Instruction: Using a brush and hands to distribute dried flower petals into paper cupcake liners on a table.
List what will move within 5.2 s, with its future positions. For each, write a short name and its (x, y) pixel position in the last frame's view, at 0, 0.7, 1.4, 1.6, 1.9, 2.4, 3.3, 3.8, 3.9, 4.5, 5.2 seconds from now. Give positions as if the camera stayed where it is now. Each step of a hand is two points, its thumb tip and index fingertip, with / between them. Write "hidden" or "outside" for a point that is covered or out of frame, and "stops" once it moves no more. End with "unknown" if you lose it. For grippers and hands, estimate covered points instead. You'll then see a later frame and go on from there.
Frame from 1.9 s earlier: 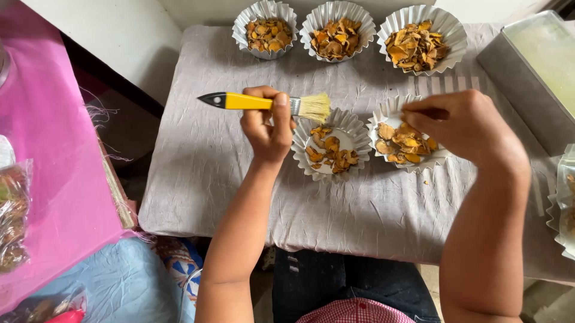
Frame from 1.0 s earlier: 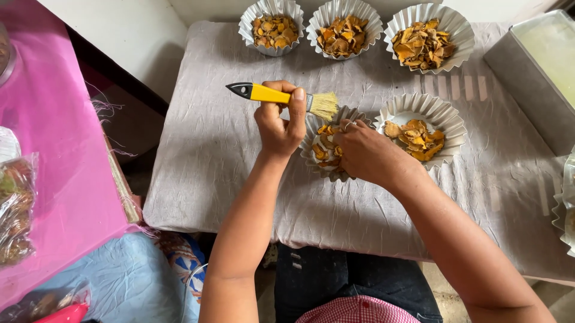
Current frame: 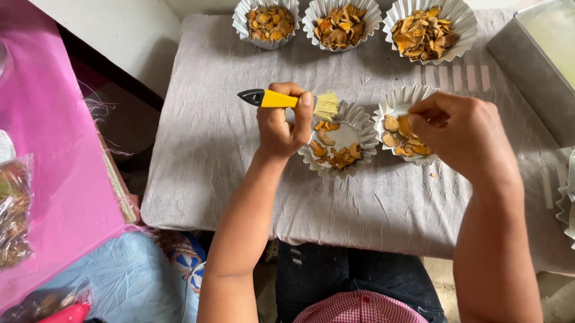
yellow-handled paintbrush: (288, 101) (288, 99) (292, 104) (273, 96) (283, 96) (275, 94) (295, 105) (285, 98) (282, 97) (287, 100) (301, 106)
left hand: (306, 97)/(304, 98) (306, 93)/(305, 98) (311, 99)/(308, 102) (293, 93)/(291, 100) (300, 93)/(298, 96) (295, 86)/(295, 91) (313, 98)/(311, 105) (301, 91)/(300, 96) (298, 90)/(297, 95) (304, 94)/(303, 99) (319, 104)/(317, 107)
right hand: (412, 120)/(410, 116) (342, 152)/(346, 151) (363, 117)/(359, 109) (425, 126)/(424, 110) (430, 129)/(433, 134) (330, 160)/(330, 145) (361, 126)/(366, 110) (338, 145)/(335, 135) (326, 156)/(322, 139) (340, 144)/(339, 140) (443, 128)/(451, 122)

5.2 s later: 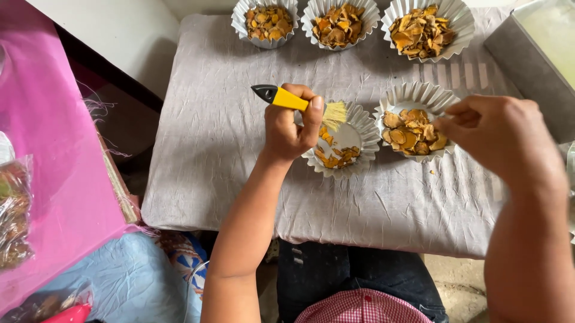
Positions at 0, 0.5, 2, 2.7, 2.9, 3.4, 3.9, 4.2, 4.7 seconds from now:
yellow-handled paintbrush: (299, 104) (296, 100) (286, 90) (279, 88) (281, 88) (281, 98) (279, 90) (294, 90) (296, 88)
left hand: (318, 102)/(315, 105) (312, 95)/(311, 101) (301, 87)/(300, 89) (295, 82)/(295, 86) (296, 82)/(296, 86) (296, 94)/(296, 99) (296, 88)/(294, 91) (310, 90)/(306, 90) (310, 86)/(306, 87)
right hand: (441, 124)/(448, 118) (349, 157)/(351, 158) (405, 126)/(408, 118) (328, 151)/(330, 145) (328, 151)/(329, 144) (336, 126)/(338, 119) (412, 119)/(412, 108) (414, 113)/(418, 100) (333, 153)/(335, 152)

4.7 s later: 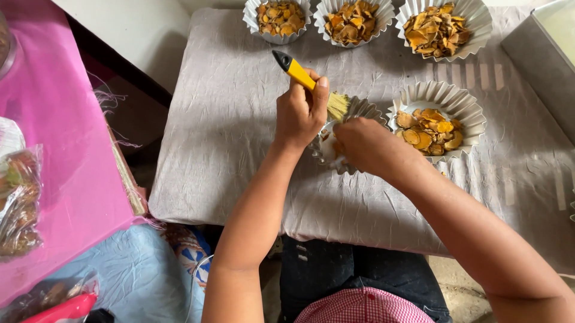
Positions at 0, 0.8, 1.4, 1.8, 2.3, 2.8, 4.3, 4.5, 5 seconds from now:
yellow-handled paintbrush: (310, 83) (305, 82) (306, 82) (307, 82) (275, 81) (289, 81) (277, 77) (278, 76) (300, 102)
large fluted metal tin: (437, 121) (437, 121) (437, 121) (437, 121) (437, 121) (437, 121) (437, 121) (437, 121) (478, 88)
left hand: (325, 82)/(320, 83) (318, 79)/(315, 80) (320, 79)/(315, 80) (320, 80)/(315, 80) (283, 73)/(285, 78) (304, 76)/(303, 81) (290, 71)/(290, 75) (291, 70)/(291, 73) (323, 112)/(302, 114)
right hand: (343, 151)/(345, 150) (341, 150)/(331, 140) (328, 157)/(326, 149) (328, 154)/(329, 151) (353, 125)/(352, 118) (429, 121)/(425, 110) (431, 104)/(427, 97) (424, 146)/(429, 123) (465, 131)/(474, 125)

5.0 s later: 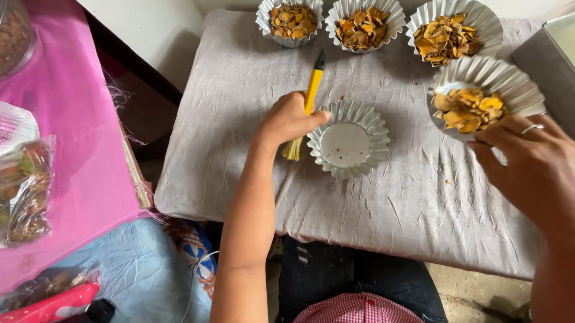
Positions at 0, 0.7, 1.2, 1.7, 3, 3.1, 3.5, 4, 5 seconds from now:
yellow-handled paintbrush: (307, 105) (462, 158) (492, 182) (439, 177) (324, 6) stops
small fluted metal tin: (349, 138) (509, 197) (536, 219) hidden outside stops
large fluted metal tin: (485, 99) (492, 62) (475, 62) (477, 69) (410, 126) (410, 126) (401, 119) (396, 95) (396, 95)
small clear plastic bag: hidden hidden hidden hidden hidden hidden outside (452, 151) (435, 115)
left hand: (330, 116)/(309, 117) (491, 157)/(464, 168) (528, 178)/(509, 191) (474, 167)/(461, 190) (336, 8)/(339, 2) (356, 42)/(361, 37) (394, 150)/(377, 127) (416, 148)/(439, 132) (437, 122)/(440, 109)
right hand: (471, 141)/(479, 135) (480, 112)/(485, 113) (465, 109)/(475, 109) (467, 115)/(475, 118) outside outside outside (469, 196)/(469, 207) (398, 162)/(491, 51)

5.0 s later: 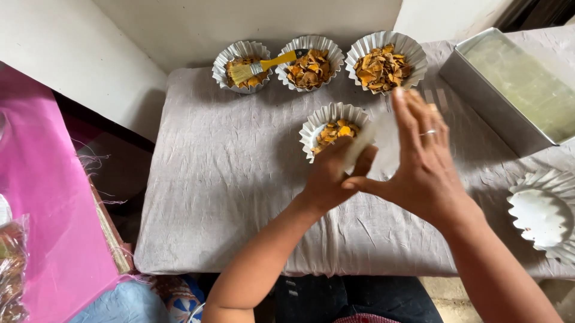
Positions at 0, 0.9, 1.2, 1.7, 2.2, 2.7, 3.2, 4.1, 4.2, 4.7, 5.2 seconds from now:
large fluted metal tin: (334, 132) (334, 132) (334, 132) (334, 132) (334, 132) (343, 153) (347, 155) stops
small clear plastic bag: (370, 148) (383, 154) (376, 157) (367, 160) (377, 152) (382, 142) (381, 143) (370, 151) (369, 152) (369, 149) (368, 146)
left hand: (373, 154)/(375, 140) (358, 159)/(365, 146) (359, 165)/(368, 160) (361, 162)/(368, 166) (349, 148)/(356, 141) (346, 197)/(344, 189) (336, 164)/(347, 148) (353, 154)/(353, 136) (363, 147)/(356, 138) (360, 131)/(351, 139) (348, 131)/(363, 127)
right hand: (349, 193)/(397, 93) (357, 184)/(397, 104) (354, 185)/(381, 115) (347, 178)/(361, 120) (362, 171)/(370, 127) (359, 161)/(369, 118) (364, 165)/(371, 122) (355, 177)/(359, 125) (353, 178)/(358, 124) (352, 179)/(360, 121) (356, 177)/(369, 119)

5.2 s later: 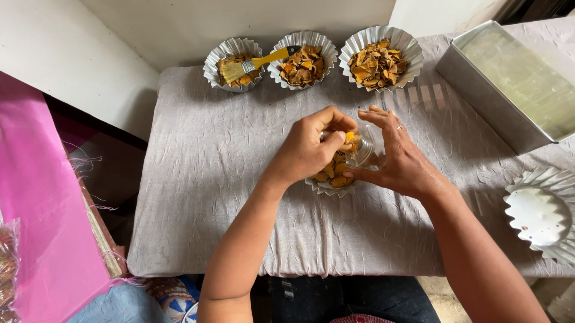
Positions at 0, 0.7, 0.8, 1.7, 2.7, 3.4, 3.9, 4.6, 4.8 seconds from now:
small clear plastic bag: (363, 146) (379, 137) (378, 138) (371, 143) (370, 144) (391, 141) (380, 144) (366, 149) (365, 150)
left hand: (340, 132)/(356, 127) (339, 148)/(343, 134) (340, 173)/(341, 147) (342, 145)/(339, 142) (354, 142)/(360, 126) (335, 174)/(337, 145) (330, 166)/(342, 150) (346, 145)/(339, 139) (351, 143)/(347, 131)
right hand: (350, 178)/(363, 118) (354, 162)/(375, 109) (358, 166)/(376, 111) (359, 175)/(371, 112) (353, 173)/(368, 113) (377, 168)/(385, 110) (367, 178)/(373, 113) (353, 178)/(356, 118) (352, 177)/(357, 120)

